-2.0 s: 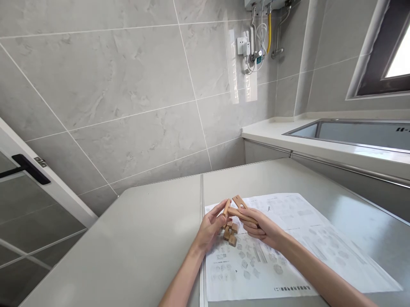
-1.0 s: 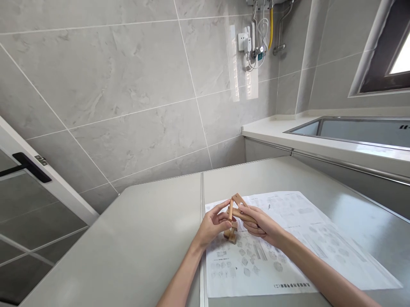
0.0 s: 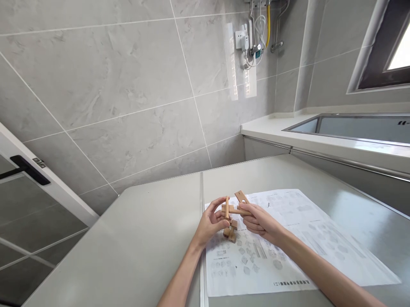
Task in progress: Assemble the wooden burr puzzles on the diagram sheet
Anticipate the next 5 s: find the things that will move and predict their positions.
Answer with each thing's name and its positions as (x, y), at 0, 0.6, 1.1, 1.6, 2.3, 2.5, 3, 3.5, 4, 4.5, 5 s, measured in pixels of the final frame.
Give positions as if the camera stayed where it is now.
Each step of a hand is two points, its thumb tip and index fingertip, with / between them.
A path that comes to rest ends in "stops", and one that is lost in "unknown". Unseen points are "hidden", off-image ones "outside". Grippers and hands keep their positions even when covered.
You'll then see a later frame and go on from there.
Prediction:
flat slotted wooden puzzle piece: (227, 208) (229, 208) (232, 208) (232, 209) (236, 208) (233, 213) (231, 212) (230, 211) (231, 208) (224, 206) (227, 211)
left hand: (231, 224)/(227, 199) (235, 226)/(228, 200) (238, 226)/(230, 202) (240, 228)/(228, 202) (239, 226)/(227, 197) (243, 235)/(228, 196) (240, 232)/(228, 196) (239, 232)/(229, 196) (224, 204)/(227, 209) (223, 203)/(226, 211) (224, 204)/(228, 214)
right hand: (239, 203)/(249, 213) (239, 203)/(249, 213) (239, 202)/(249, 214) (238, 202)/(248, 213) (240, 201)/(247, 213) (236, 206)/(244, 217) (237, 205)/(247, 217) (237, 205)/(248, 217) (238, 203)/(249, 213) (247, 193)/(243, 207) (246, 196)/(248, 206)

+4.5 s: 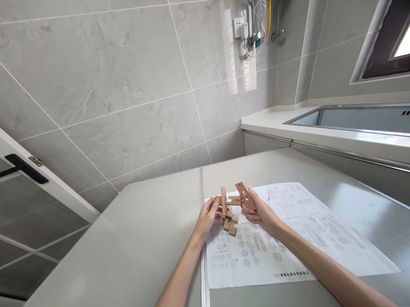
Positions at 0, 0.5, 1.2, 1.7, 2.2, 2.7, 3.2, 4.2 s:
flat slotted wooden puzzle piece: (224, 200) (226, 206) (228, 224) (226, 225) (225, 224) (224, 225) (225, 226) (224, 229)
flat notched wooden puzzle piece: (229, 200) (232, 212) (224, 222) (223, 224) (222, 221) (221, 222) (223, 220) (224, 225)
flat wooden puzzle piece with hole: (245, 196) (240, 189) (230, 207) (230, 209) (225, 211) (225, 213) (223, 216) (221, 225)
left hand: (222, 198)/(226, 206) (223, 199)/(227, 209) (225, 203)/(229, 212) (222, 202)/(231, 211) (220, 201)/(230, 213) (221, 202)/(226, 213) (224, 204)/(225, 213) (224, 206)/(230, 215)
right hand: (247, 187)/(242, 202) (245, 190)/(247, 200) (236, 204)/(232, 212) (237, 210)/(231, 215) (234, 212)/(230, 213) (233, 217)/(230, 220) (232, 218)/(231, 222) (230, 225)/(235, 236)

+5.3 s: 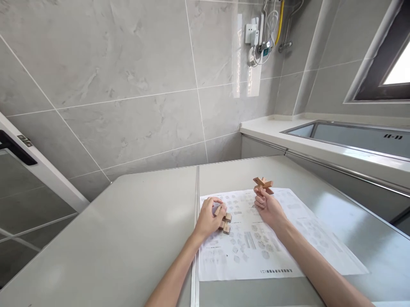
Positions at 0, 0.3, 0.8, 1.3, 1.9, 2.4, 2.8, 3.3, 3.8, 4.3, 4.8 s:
flat slotted wooden puzzle piece: (263, 184) (274, 187) (277, 189) stops
flat notched wooden puzzle piece: (263, 184) (273, 187) (276, 188) stops
flat wooden puzzle piece with hole: (263, 185) (272, 186) (274, 186) (276, 191) stops
small notched wooden block: (226, 217) (226, 217) (226, 217) (226, 217) (221, 215) (215, 209) (214, 205) (221, 211) (224, 215) hidden hidden
small notched wooden block: (225, 225) (225, 225) (225, 225) (225, 225) (225, 225) (227, 215) (229, 207) (228, 211) (229, 211) (233, 214) (236, 216)
left hand: (226, 207)/(224, 205) (239, 230)/(228, 201) (239, 243)/(231, 205) (234, 242)/(223, 216) (226, 239)/(217, 213) (227, 225)/(217, 202) (226, 217)/(217, 198) (229, 221)/(224, 203) (235, 227)/(231, 206) (244, 240)/(237, 210) (247, 243)/(241, 214)
right hand: (258, 186)/(260, 187) (266, 186)/(268, 186) (269, 185)/(270, 192) (235, 197)/(238, 203) (226, 216)/(228, 215) (225, 229)/(227, 215) (227, 214)/(229, 198) (225, 218)/(229, 208) (225, 220)/(228, 207) (224, 219)/(225, 214) (224, 221)/(225, 217)

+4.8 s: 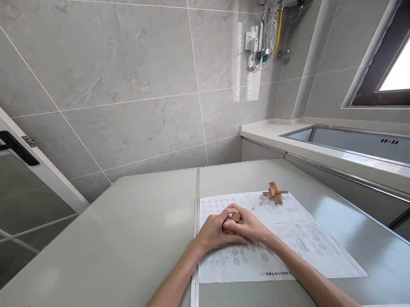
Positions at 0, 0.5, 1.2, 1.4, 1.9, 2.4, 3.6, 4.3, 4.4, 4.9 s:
small notched wooden block: hidden hidden (225, 211) (225, 212) (225, 206) (228, 210) (212, 200) (219, 204) stops
small notched wooden block: (236, 217) (234, 226) (228, 209) (228, 210) (225, 209) (225, 209) (212, 199) (219, 203) stops
small notched wooden block: (223, 230) (223, 230) (223, 230) (223, 230) (223, 230) (223, 230) (226, 216) (230, 204) stops
left hand: (247, 245)/(241, 216) (249, 237)/(242, 214) (224, 203)/(227, 204) (224, 203)/(229, 206) (233, 211)/(230, 203) (238, 219)/(229, 203) (221, 201)/(213, 195) (232, 211)/(220, 197) (232, 211)/(221, 197) (235, 215)/(225, 200)
right hand: (224, 223)/(226, 219) (227, 211)/(225, 222) (230, 203)/(228, 206) (230, 205)/(228, 211) (231, 203)/(233, 214) (231, 201)/(233, 212) (226, 220)/(234, 222) (232, 206)/(229, 205) stops

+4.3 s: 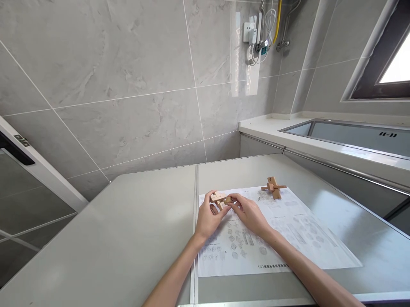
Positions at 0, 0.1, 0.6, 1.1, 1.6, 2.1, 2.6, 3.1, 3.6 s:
small notched wooden block: (217, 200) (217, 200) (220, 202) (221, 203) (220, 203) (221, 205) (221, 202) (223, 203) (245, 189)
small notched wooden block: (217, 199) (217, 199) (219, 199) (221, 200) (220, 201) (221, 203) (221, 201) (223, 202) (245, 189)
small notched wooden block: (227, 200) (227, 201) (226, 202) (225, 203) (225, 203) (223, 205) (222, 202) (223, 203) (245, 189)
left hand: (230, 206)/(219, 193) (230, 207)/(219, 193) (233, 211)/(223, 196) (232, 212)/(224, 196) (232, 212)/(225, 197) (233, 214)/(225, 197) (231, 209)/(224, 194) (232, 212)/(227, 193) (224, 203)/(220, 199)
right hand: (231, 202)/(228, 201) (230, 202)/(228, 200) (230, 204)/(225, 200) (228, 204)/(225, 201) (229, 204)/(225, 201) (227, 205)/(225, 202) (227, 202)/(226, 207) (229, 200)/(231, 215) (245, 190)/(247, 196)

